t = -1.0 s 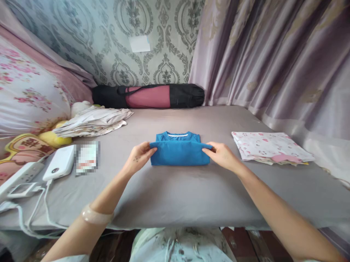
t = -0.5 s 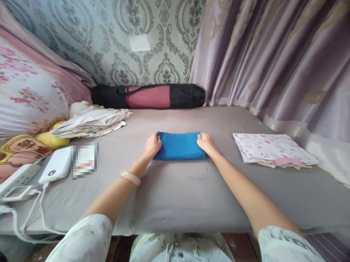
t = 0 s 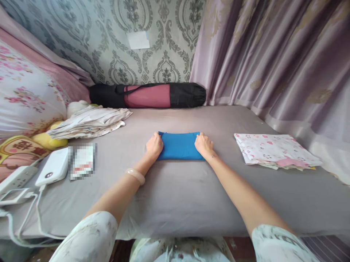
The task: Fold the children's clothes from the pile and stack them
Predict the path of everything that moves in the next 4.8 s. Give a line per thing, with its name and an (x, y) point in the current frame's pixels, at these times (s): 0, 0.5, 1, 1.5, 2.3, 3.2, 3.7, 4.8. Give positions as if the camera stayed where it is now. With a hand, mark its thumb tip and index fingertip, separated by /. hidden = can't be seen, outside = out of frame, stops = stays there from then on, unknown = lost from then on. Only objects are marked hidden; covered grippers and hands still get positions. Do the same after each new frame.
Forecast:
left hand: (160, 136)/(158, 138) (160, 136)/(158, 137) (157, 136)/(155, 138) (178, 142)/(177, 135) (175, 142)/(172, 135) (172, 141)/(165, 134) (167, 145)/(162, 137) (152, 141)/(155, 135)
right hand: (199, 136)/(200, 137) (199, 136)/(200, 137) (200, 135)/(202, 138) (180, 143)/(178, 135) (182, 143)/(181, 135) (188, 140)/(191, 133) (191, 143)/(194, 136) (162, 143)/(165, 135)

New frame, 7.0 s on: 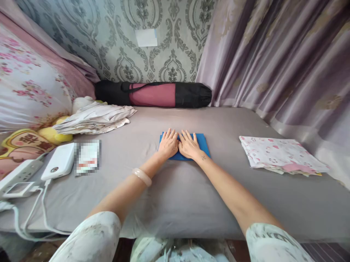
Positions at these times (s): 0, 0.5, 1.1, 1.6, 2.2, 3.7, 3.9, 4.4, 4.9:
blue child's shirt: (183, 146) (183, 146) (182, 147) (182, 146) (183, 148) (182, 137) (182, 139) stops
left hand: (176, 141)/(176, 134) (179, 142)/(177, 136) (178, 142)/(174, 135) (186, 154)/(181, 143) (173, 134)/(171, 134) (164, 142)/(170, 141) (161, 148)/(169, 148) (179, 137)/(179, 130) (182, 141)/(180, 134)
right hand: (179, 142)/(179, 134) (180, 144)/(179, 136) (189, 140)/(193, 134) (188, 149)/(190, 140) (196, 133)/(195, 135) (204, 141)/(196, 142) (205, 148)/(196, 149) (186, 135)/(185, 129) (184, 140)/(183, 133)

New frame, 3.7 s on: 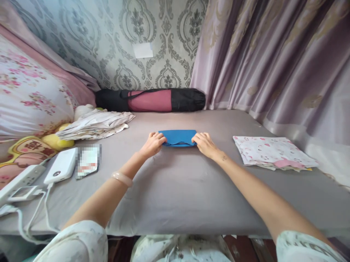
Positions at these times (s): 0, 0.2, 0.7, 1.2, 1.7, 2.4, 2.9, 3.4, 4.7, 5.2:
left hand: (161, 144)/(166, 143) (159, 150)/(166, 149) (175, 138)/(175, 133) (178, 143)/(177, 136) (177, 137)/(175, 132) (174, 137)/(170, 131) (169, 138)/(164, 134) (164, 137)/(162, 132) (149, 135)/(151, 131) (151, 133)/(154, 131)
right hand: (199, 141)/(192, 143) (200, 149)/(191, 150) (182, 136)/(181, 131) (180, 141)/(179, 135) (178, 138)/(178, 132) (184, 136)/(186, 130) (189, 134)/(192, 130) (176, 135)/(178, 129) (162, 136)/(165, 130) (157, 136)/(159, 131)

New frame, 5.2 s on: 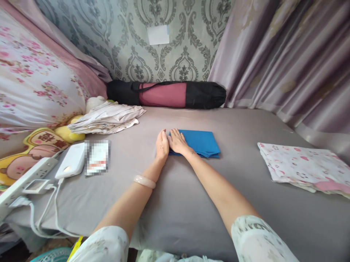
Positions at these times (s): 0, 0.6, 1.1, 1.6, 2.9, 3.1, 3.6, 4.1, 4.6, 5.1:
blue child's shirt: (192, 143) (192, 143) (191, 143) (194, 143) (202, 141) (220, 142) (284, 152) (322, 166) (334, 168) (329, 170)
left hand: (163, 132)/(166, 129) (183, 143)/(180, 135) (180, 140)/(177, 133) (173, 136)/(168, 136) unknown

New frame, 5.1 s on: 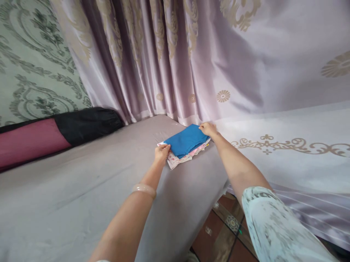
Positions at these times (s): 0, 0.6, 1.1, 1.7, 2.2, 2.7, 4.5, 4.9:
blue child's shirt: (186, 140) (186, 140) (187, 139) (180, 151) stops
left hand: (171, 145)/(171, 148) (180, 143)/(176, 137) (184, 148)/(177, 141) (135, 170)/(130, 163) (73, 203)/(70, 193) (40, 218)/(39, 208) unknown
right hand: (199, 127)/(199, 129) (188, 131)/(188, 129) (187, 134)/(187, 131) (170, 142)/(170, 138) (171, 141)/(171, 135) (132, 155)/(131, 147) (57, 227)/(57, 214) (56, 228)/(55, 216)

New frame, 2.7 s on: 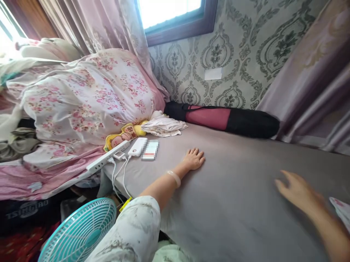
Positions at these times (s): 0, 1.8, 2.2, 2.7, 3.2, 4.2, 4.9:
white long-sleeved child's shirt: (163, 124) (169, 118) (190, 119) (205, 133) (226, 145) (253, 158) (247, 130)
left hand: (205, 158)/(204, 152) (165, 108)/(164, 107) (186, 94)/(188, 96) (223, 91)/(224, 93) (242, 107)/(238, 109) (236, 115)/(230, 116) (223, 96)/(218, 97)
right hand: (279, 177)/(278, 168) (210, 171)/(209, 164) (210, 170)/(209, 164) (235, 157)/(230, 156) (258, 149)/(254, 146) (328, 151)/(313, 145) (342, 108)/(335, 114)

